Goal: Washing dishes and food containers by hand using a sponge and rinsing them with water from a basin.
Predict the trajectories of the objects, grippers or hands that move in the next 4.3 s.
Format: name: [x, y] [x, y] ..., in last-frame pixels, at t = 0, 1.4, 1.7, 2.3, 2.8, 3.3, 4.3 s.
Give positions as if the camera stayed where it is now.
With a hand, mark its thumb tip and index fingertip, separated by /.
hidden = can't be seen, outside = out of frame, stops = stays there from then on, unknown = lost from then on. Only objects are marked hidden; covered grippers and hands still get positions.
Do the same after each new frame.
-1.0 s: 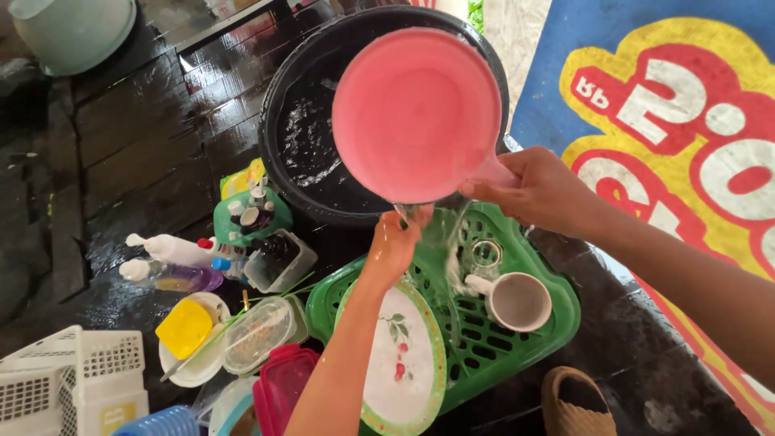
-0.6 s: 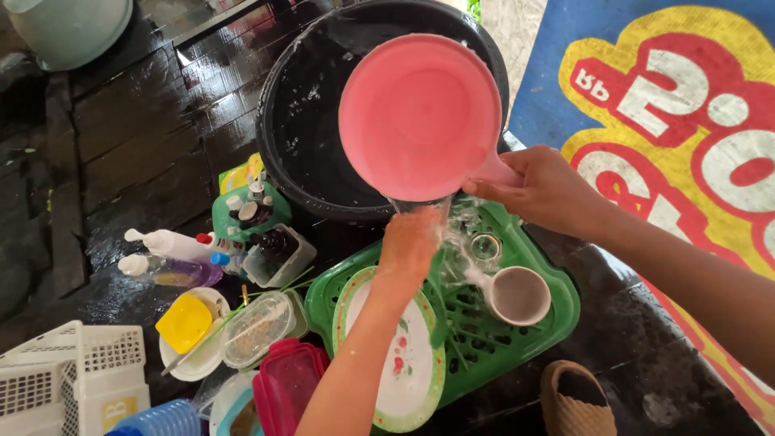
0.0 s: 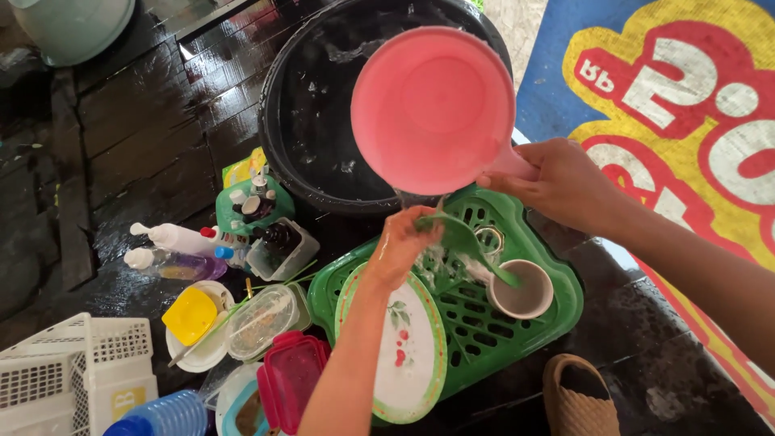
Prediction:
pink plastic water dipper: [434, 110] [440, 77] [440, 80] [425, 82] [412, 103] stops
green plastic ladle: [460, 239] [445, 208] [434, 204] [445, 195] [454, 212] [452, 218] [458, 226]
left hand: [447, 227]/[442, 210] [448, 196]/[433, 189] [447, 208]/[432, 188] [463, 207]/[446, 174] [473, 219]/[455, 207] [465, 231]/[454, 221] [472, 226]/[469, 213]
right hand: [487, 182]/[521, 195] [484, 166]/[545, 181] [485, 170]/[523, 186] [465, 203]/[487, 190] [474, 207]/[492, 215] [470, 211]/[499, 217] [465, 212]/[495, 217]

